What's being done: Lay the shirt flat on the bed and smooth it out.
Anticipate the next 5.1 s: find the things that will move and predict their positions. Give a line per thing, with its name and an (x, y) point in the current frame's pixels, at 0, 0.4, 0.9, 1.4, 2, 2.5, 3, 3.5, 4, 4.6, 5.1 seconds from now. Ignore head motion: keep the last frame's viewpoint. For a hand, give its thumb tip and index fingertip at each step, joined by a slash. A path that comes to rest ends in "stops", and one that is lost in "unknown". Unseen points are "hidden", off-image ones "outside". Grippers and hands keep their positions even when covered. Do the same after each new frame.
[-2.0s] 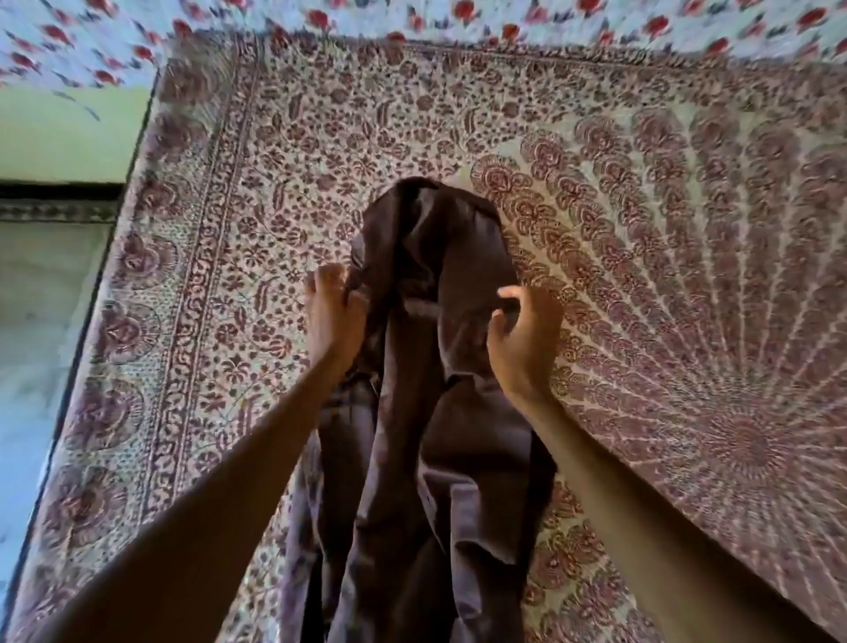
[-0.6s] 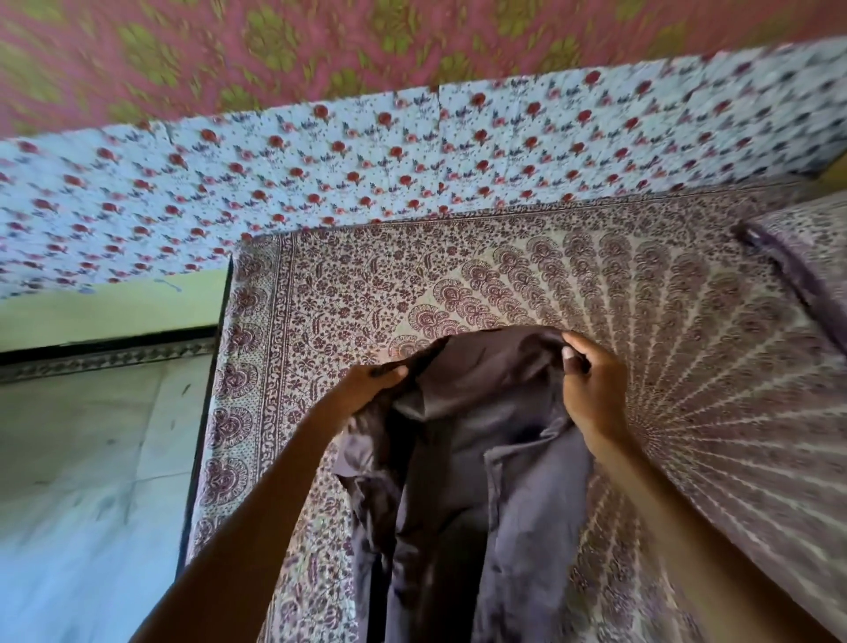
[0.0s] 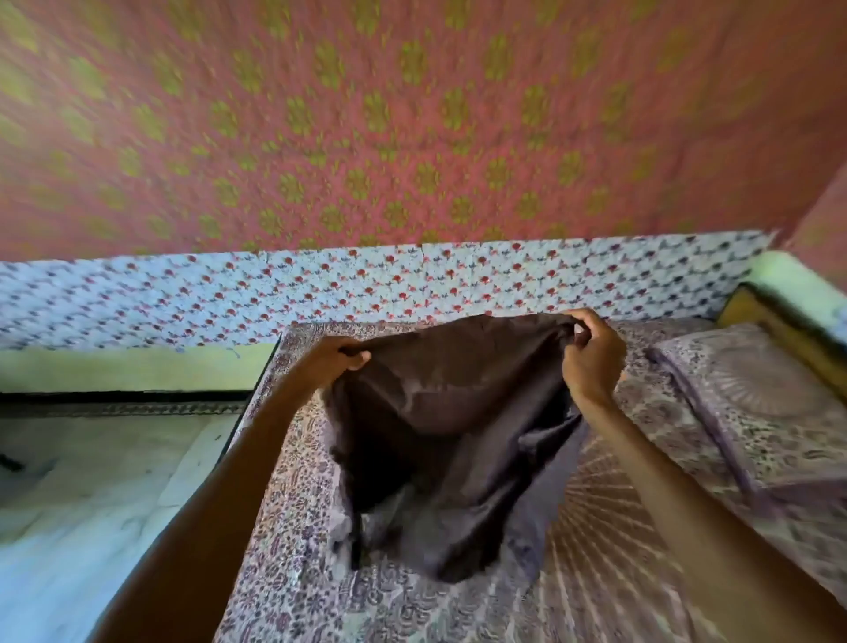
dark brown long-sleeved shirt: (450, 451) (582, 514) (678, 618) (689, 633) (573, 602) (549, 548) (502, 524) (492, 484) (494, 488) (491, 479) (494, 481)
left hand: (370, 358)/(368, 356) (483, 438)/(460, 426) (525, 463)/(490, 433) (481, 395)/(455, 387) (460, 480)/(463, 469) (422, 430)/(420, 422) (430, 433)/(427, 431) (433, 412)/(434, 410) (477, 416)/(465, 418) (481, 411)/(465, 411) (480, 410)/(476, 403)
right hand: (585, 338)/(567, 318) (719, 315)/(684, 292) outside/(842, 319) outside (710, 473)/(699, 479) (660, 437)/(649, 419) (587, 449)/(580, 447) (557, 416)/(557, 415) (504, 412)/(515, 417) (507, 397)/(513, 397) (511, 401)/(513, 398)

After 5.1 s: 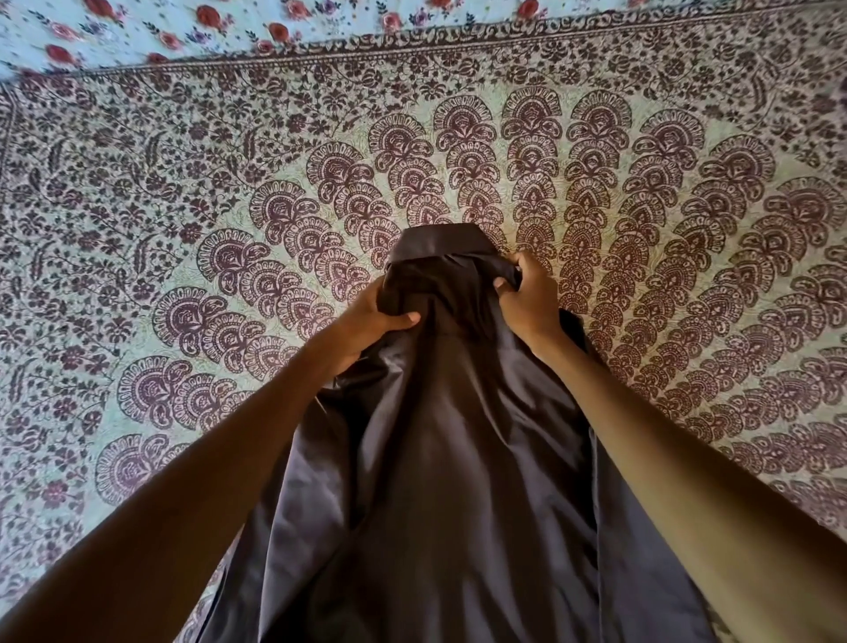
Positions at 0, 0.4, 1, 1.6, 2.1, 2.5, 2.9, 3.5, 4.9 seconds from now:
dark brown long-sleeved shirt: (450, 504) (456, 501) (434, 499) (433, 506) (450, 494) (461, 493) (470, 508) (465, 529) outside
left hand: (418, 320)/(411, 292) (386, 295)/(353, 308) (296, 305)/(284, 313) (341, 338)/(356, 316) (504, 344)/(482, 285) (503, 348)/(479, 278) (483, 336)/(470, 284) (565, 482)/(570, 430) outside
right hand: (497, 279)/(503, 269) (497, 274)/(513, 261) (406, 293)/(404, 272) (470, 311)/(463, 292) (614, 284)/(618, 276) (646, 298)/(644, 293) (643, 306)/(637, 288) (639, 540)/(709, 504) outside

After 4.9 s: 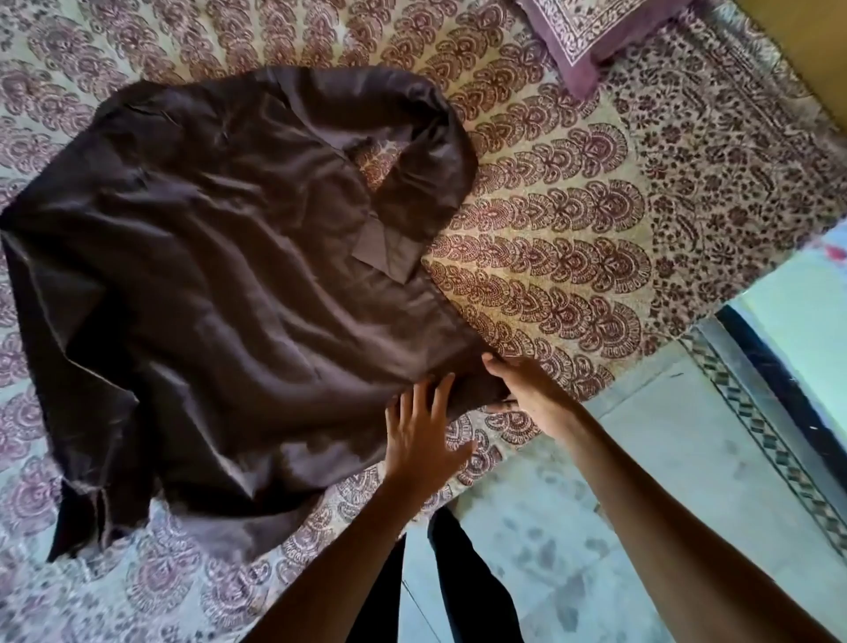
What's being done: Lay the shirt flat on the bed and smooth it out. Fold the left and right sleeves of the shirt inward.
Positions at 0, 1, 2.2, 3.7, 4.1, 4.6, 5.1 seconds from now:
dark brown long-sleeved shirt: (251, 305) (247, 306) (264, 305) (234, 345) (231, 336) (231, 341) (157, 347)
left hand: (477, 445)/(446, 376) (378, 486)/(383, 452) (426, 491)/(426, 486) (213, 584)/(213, 592) (161, 561)/(159, 554) (61, 471)/(51, 466) outside
right hand: (480, 356)/(480, 373) (469, 370)/(484, 375) (521, 376)/(520, 364) (302, 608)/(282, 564) (286, 544)/(285, 536) (142, 450)/(149, 433) (67, 382)/(75, 366)

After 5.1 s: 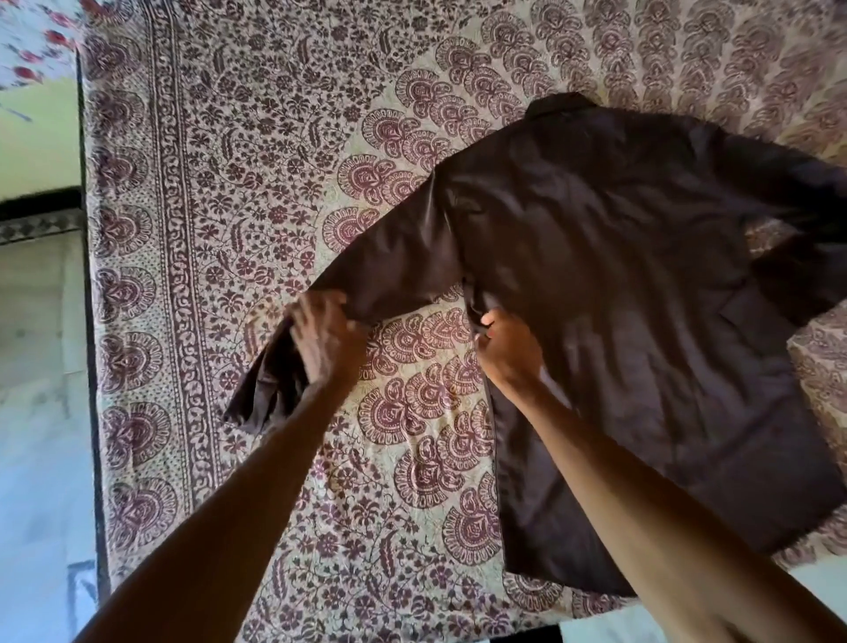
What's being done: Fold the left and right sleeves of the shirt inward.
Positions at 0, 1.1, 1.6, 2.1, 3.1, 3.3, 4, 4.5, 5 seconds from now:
dark brown long-sleeved shirt: (622, 345) (625, 332) (624, 311) (593, 308) (562, 290) (550, 295) (595, 304) stops
left hand: (347, 328)/(337, 302) (332, 199)/(331, 199) (314, 299)/(315, 314) (253, 308)/(246, 310) (126, 333)/(79, 334) (135, 356)/(117, 392) (196, 322)/(170, 305) (398, 258)/(386, 228) (286, 298)/(260, 276)
right hand: (484, 334)/(485, 322) (431, 208)/(435, 171) (382, 229)/(420, 195) (273, 295)/(256, 286) (260, 282)/(253, 270) (246, 342)/(239, 314) (305, 285)/(311, 254) (407, 232)/(416, 203) (318, 279)/(315, 243)

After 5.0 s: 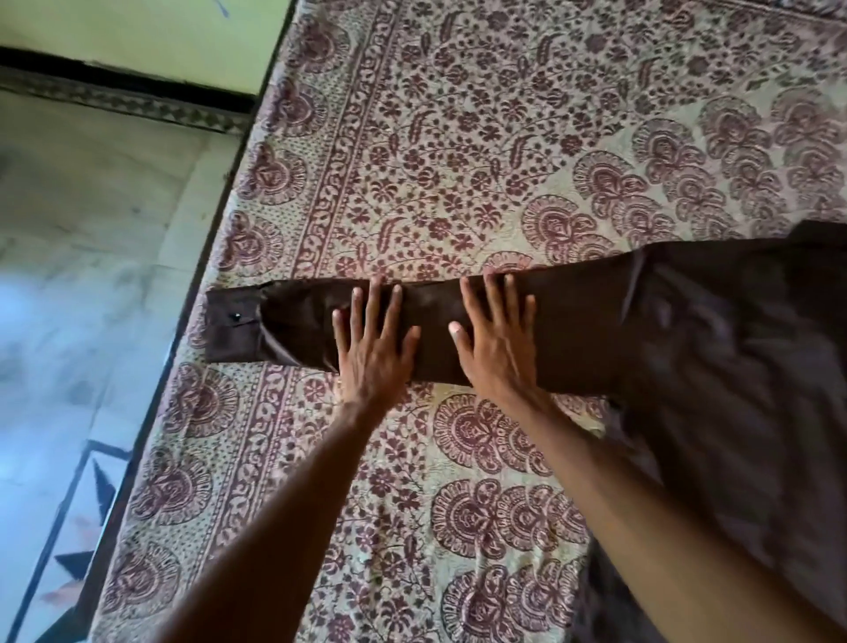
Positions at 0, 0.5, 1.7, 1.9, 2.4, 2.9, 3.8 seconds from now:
dark brown long-sleeved shirt: (774, 497) (774, 497) (774, 497) (750, 513) outside (842, 531) outside
left hand: (413, 331)/(396, 292) (327, 331)/(296, 294) outside outside outside outside outside
right hand: (458, 325)/(472, 283) (399, 354)/(411, 306) outside outside outside outside outside

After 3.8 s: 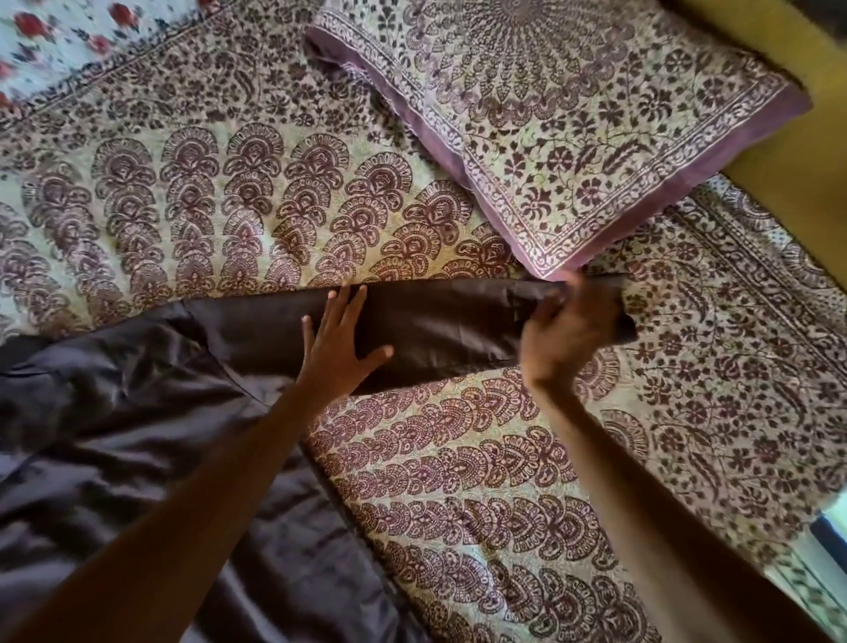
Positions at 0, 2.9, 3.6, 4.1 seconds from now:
dark brown long-sleeved shirt: (172, 557) (96, 636) outside outside
left hand: (392, 347)/(360, 287) (47, 394)/(54, 379) (95, 570)/(86, 552) (142, 628)/(109, 601)
right hand: (558, 287)/(565, 272) (113, 607)/(110, 549) outside outside

